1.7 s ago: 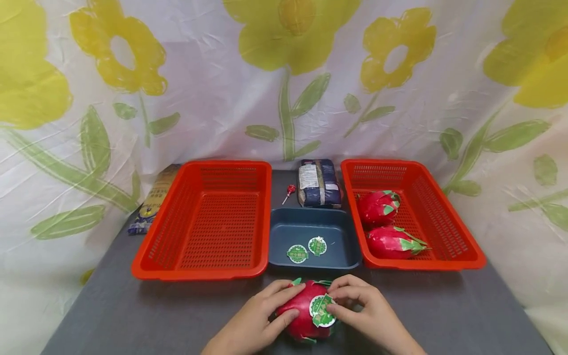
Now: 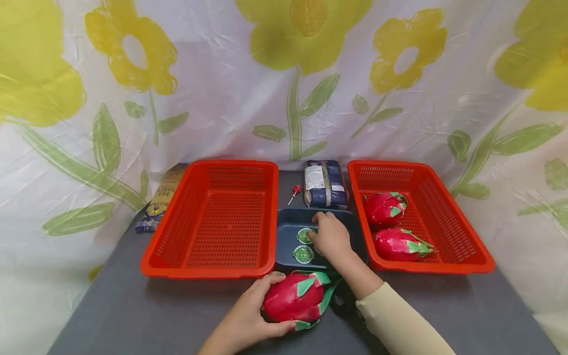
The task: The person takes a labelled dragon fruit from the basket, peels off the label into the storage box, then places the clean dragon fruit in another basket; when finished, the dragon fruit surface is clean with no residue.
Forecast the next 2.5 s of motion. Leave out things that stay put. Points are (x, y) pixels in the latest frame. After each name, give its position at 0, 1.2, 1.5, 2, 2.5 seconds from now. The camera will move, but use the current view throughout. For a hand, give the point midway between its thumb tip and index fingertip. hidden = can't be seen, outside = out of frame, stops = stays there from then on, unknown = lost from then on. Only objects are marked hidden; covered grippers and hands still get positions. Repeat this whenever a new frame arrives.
red dragon fruit with green scales: (296, 300) (310, 312) (318, 275) (375, 185) hidden
left hand: (285, 297) (297, 308) (303, 277) (357, 186) unknown
right hand: (304, 228) (473, 254) stops

